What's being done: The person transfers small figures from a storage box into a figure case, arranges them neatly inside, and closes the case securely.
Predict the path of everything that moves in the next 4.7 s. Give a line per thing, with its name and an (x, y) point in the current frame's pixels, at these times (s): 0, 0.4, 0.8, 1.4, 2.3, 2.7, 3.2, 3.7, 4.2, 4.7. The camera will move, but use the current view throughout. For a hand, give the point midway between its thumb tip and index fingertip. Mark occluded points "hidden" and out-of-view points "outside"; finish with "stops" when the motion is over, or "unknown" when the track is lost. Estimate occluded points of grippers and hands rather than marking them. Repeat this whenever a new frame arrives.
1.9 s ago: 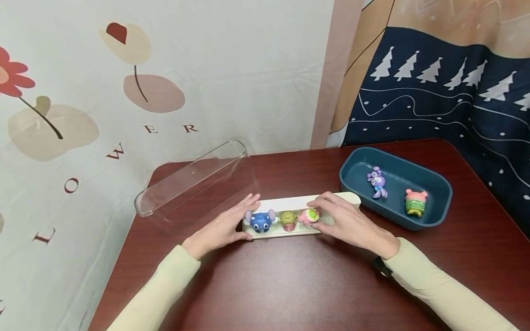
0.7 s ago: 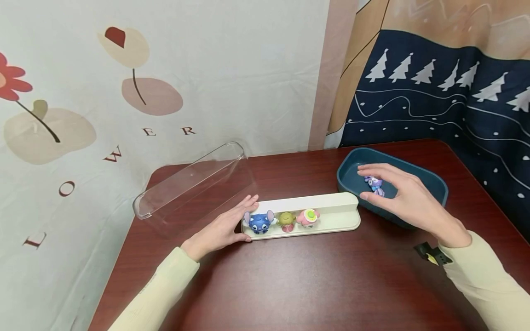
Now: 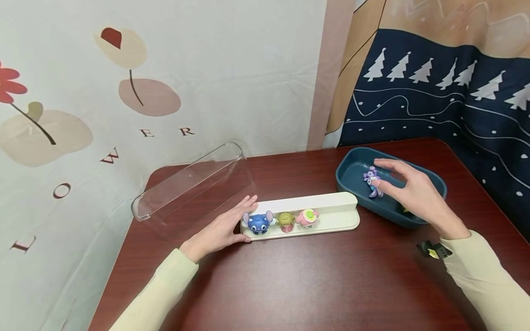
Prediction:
purple rabbit figure: (373, 181) (373, 181) (373, 181) (373, 181) (370, 181) (376, 170) (366, 186) (339, 206) (330, 212) (328, 213)
right hand: (368, 172) (373, 168) (374, 170) (373, 179) (379, 181) (387, 166) (369, 171) (336, 196) (325, 205) (322, 207)

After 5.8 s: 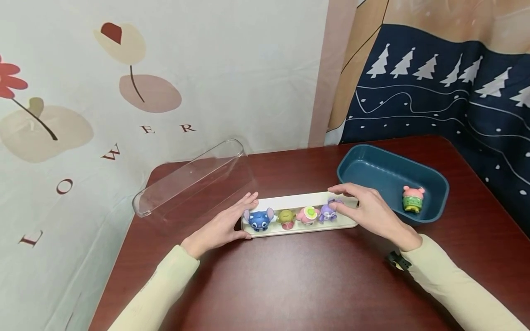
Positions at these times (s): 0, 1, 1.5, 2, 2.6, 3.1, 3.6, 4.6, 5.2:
pink bear figure in green outfit: (412, 200) (412, 200) (412, 200) (412, 200) (399, 199) (396, 199) (394, 195) (395, 187) (372, 192)
right hand: (323, 199) (384, 180) (402, 177) (399, 178) (383, 180) (385, 183) (383, 190) (383, 177) (363, 184)

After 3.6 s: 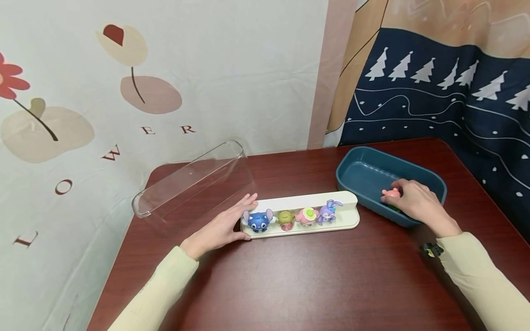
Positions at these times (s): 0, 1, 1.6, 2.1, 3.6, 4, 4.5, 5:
pink bear figure in green outfit: (393, 197) (393, 188) (371, 194) (361, 202) (353, 214) stops
right hand: (382, 192) (382, 179) (361, 185) (350, 196) (344, 212) stops

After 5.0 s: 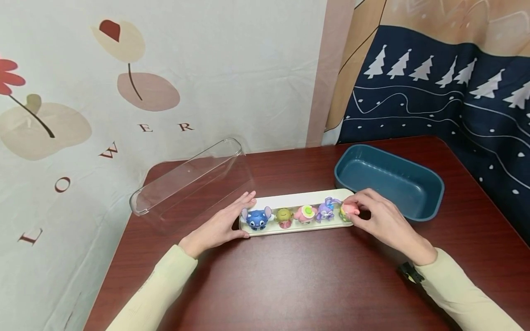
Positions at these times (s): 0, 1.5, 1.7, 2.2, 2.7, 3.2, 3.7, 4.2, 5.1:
clear plastic case cover: (193, 185) (193, 185) (193, 185) (193, 185) (193, 185) (193, 183) (190, 179) (202, 164) (257, 169)
left hand: (246, 220) (246, 220) (244, 219) (220, 215) (152, 193) (136, 195) (138, 195) (142, 188) (187, 181)
right hand: (340, 212) (342, 208) (345, 204) (350, 197) (353, 197) (354, 196) (355, 195) (357, 192) (351, 173)

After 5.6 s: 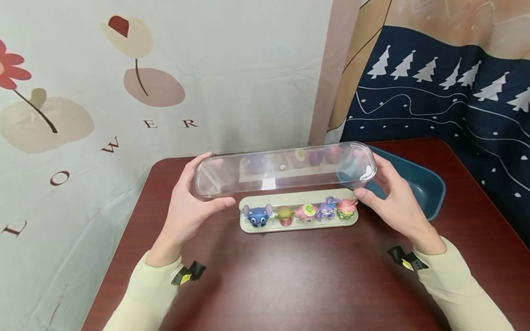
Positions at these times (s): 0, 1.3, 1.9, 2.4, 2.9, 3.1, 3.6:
clear plastic case cover: (285, 177) (300, 185) (301, 186) (300, 189) (300, 193) stops
left hand: (214, 176) (238, 179) (241, 179) (242, 181) (244, 188) (244, 191) (244, 196)
right hand: (353, 169) (355, 177) (355, 178) (351, 182) (352, 187) (352, 188) (350, 191)

